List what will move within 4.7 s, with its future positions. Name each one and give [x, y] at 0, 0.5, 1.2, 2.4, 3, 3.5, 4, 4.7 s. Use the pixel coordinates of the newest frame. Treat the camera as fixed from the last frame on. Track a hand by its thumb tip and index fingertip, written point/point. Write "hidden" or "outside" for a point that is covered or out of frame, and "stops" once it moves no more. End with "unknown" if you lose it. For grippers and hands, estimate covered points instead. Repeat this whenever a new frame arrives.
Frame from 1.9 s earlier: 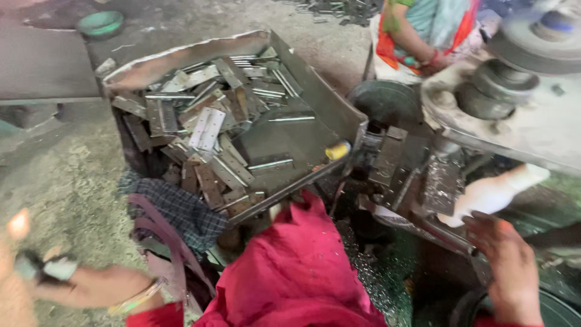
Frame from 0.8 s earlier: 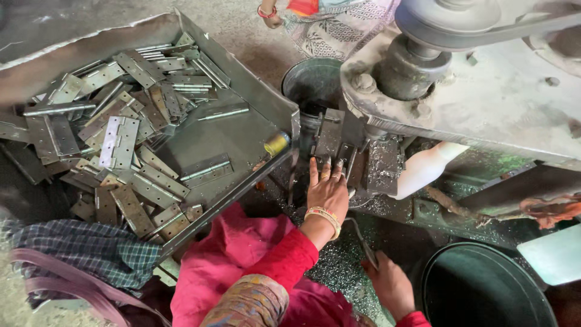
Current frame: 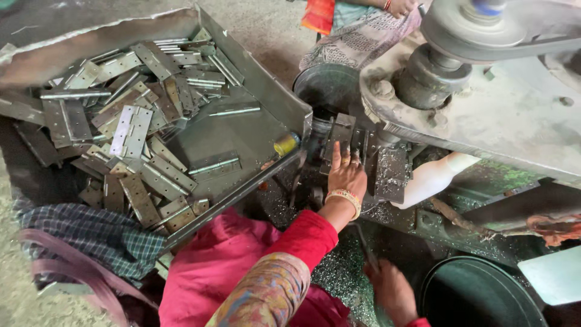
bent metal lever handle: [369, 254] [369, 261] [382, 236] [376, 245] [371, 257] [378, 247] [372, 259] [371, 232]
dark steel hinge: [360, 148] [364, 134] [371, 139] [371, 139] hidden hidden hidden hidden
grey steel hinge: [214, 167] [214, 167] [235, 158] [359, 164] [360, 166] [363, 147] [369, 139] hidden
left hand: [356, 174]/[356, 161] [361, 154]/[364, 137] [248, 166]/[226, 153] [358, 184]/[355, 175] [353, 192]/[350, 177] [357, 182]/[356, 172] [357, 162]/[357, 153] [362, 194]/[356, 170]
right hand: [368, 267]/[380, 269] [370, 273]/[380, 277] [389, 249]/[395, 237] [373, 262]/[385, 254] [373, 265]/[380, 267] [373, 267]/[382, 270] [374, 270]/[382, 269] [383, 241]/[393, 233]

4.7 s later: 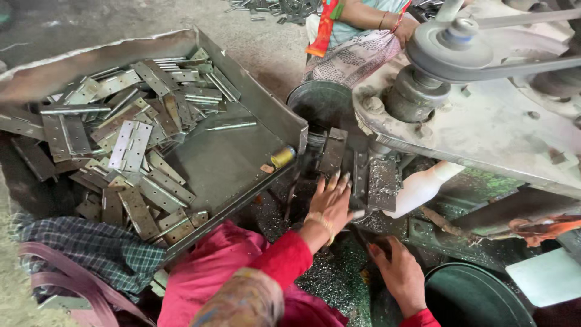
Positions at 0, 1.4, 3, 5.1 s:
bent metal lever handle: [365, 242] [371, 254] [372, 254] hidden
grey steel hinge: [231, 124] [231, 124] [231, 124] [242, 157]
left hand: [356, 204]/[349, 181] [348, 197]/[347, 189] [350, 181]/[349, 175] [241, 169]/[235, 154]
right hand: [377, 249]/[387, 242] [371, 269]/[381, 270] [371, 273]/[380, 272] unknown

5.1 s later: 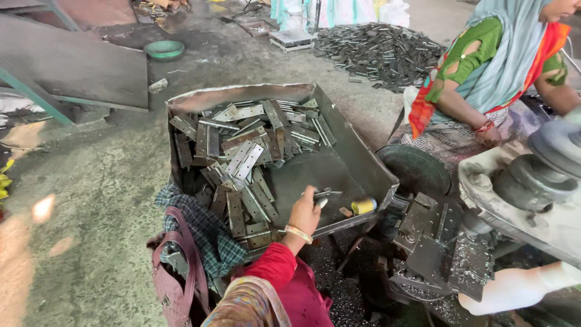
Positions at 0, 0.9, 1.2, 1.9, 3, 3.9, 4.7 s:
bent metal lever handle: hidden [429, 323] outside outside outside outside outside
grey steel hinge: [324, 194] [313, 203] [351, 221] [427, 257] [437, 231] hidden hidden
left hand: [317, 204]/[317, 190] [311, 202]/[301, 189] [344, 222]/[337, 206] [423, 291]/[432, 268] [427, 255]/[428, 239] [416, 280]/[418, 264] [417, 271]/[419, 257]

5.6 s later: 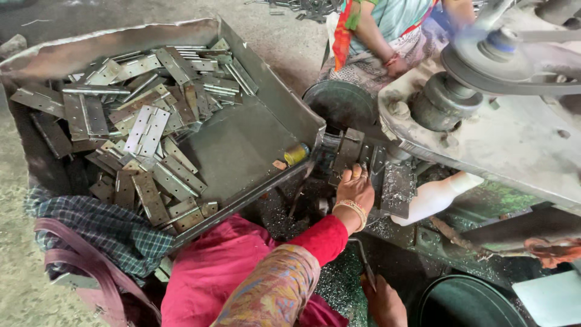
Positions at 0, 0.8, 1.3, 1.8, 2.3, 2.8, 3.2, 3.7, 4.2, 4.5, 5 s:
bent metal lever handle: [367, 268] [384, 248] [383, 246] [375, 236] [371, 237] [398, 237] [398, 237] [381, 254] [367, 268] [364, 270] [367, 266]
brownish steel hinge: hidden hidden hidden hidden [232, 134] [355, 234] [331, 244] [361, 186] [359, 181] [360, 180] [363, 169]
left hand: [362, 192]/[361, 183] [352, 180]/[351, 168] [241, 172]/[216, 164] [167, 183]/[147, 181] [233, 164]/[235, 156] [355, 225]/[352, 212] [333, 222]/[330, 203] [355, 210]/[361, 191] [354, 210]/[352, 192] [353, 208]/[352, 189] [361, 195]/[358, 181]
right hand: [368, 275]/[374, 278] [394, 238]/[403, 232] [388, 232]/[393, 223] [384, 233]/[388, 226] [377, 236]/[382, 223] [346, 241]/[360, 221] [342, 240]/[339, 225] [383, 222]/[390, 215] [365, 281]/[374, 283] stops

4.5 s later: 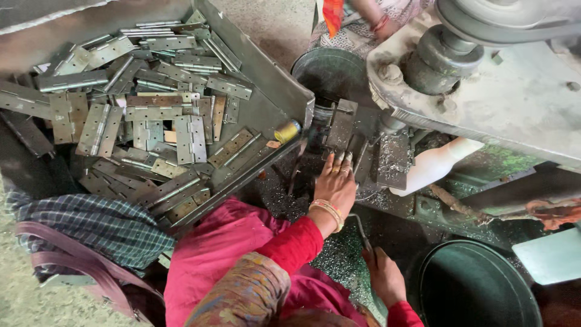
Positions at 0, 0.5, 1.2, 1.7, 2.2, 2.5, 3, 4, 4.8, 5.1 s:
bent metal lever handle: [365, 242] [368, 238] [366, 239] [376, 230] [374, 226] [365, 244] [373, 232] [373, 246] [383, 227] [408, 214]
rusty brown hinge: [236, 148] [236, 148] [236, 148] [236, 148] [236, 148] [236, 148] [236, 148] [236, 148] [238, 146] [302, 172]
brownish steel hinge: [357, 153] [359, 141] [365, 125] hidden hidden hidden hidden hidden hidden hidden
left hand: [350, 182]/[349, 162] [358, 168]/[355, 154] [361, 142]/[360, 128] [373, 176]/[382, 167] [353, 183]/[349, 173] [357, 174]/[354, 157] [354, 177]/[352, 160] [364, 146]/[363, 132] [239, 159]/[240, 144] [310, 180]/[309, 157]
right hand: [369, 247]/[374, 254] [367, 249]/[374, 252] [365, 251]/[373, 249] [394, 218]/[396, 220] [374, 241]/[382, 238] [363, 255]/[371, 254] [369, 247]/[379, 252] [374, 256]/[380, 260] [383, 237]/[398, 220] [321, 204]/[324, 173]

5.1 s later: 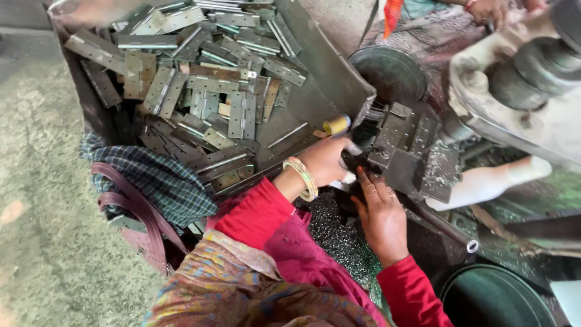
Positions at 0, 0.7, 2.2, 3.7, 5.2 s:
bent metal lever handle: [440, 225] [440, 225] [402, 242] [401, 237] [393, 248]
rusty brown hinge: [350, 166] [400, 186] [410, 147] hidden hidden
left hand: [348, 177]/[350, 154] [404, 167]/[395, 152] [399, 173]/[396, 165] [400, 190]/[398, 174] [402, 170]/[400, 160]
right hand: [356, 202]/[366, 172] [412, 193]/[404, 184] [392, 259]/[398, 269] [397, 246]/[410, 250] [391, 256]/[397, 262]

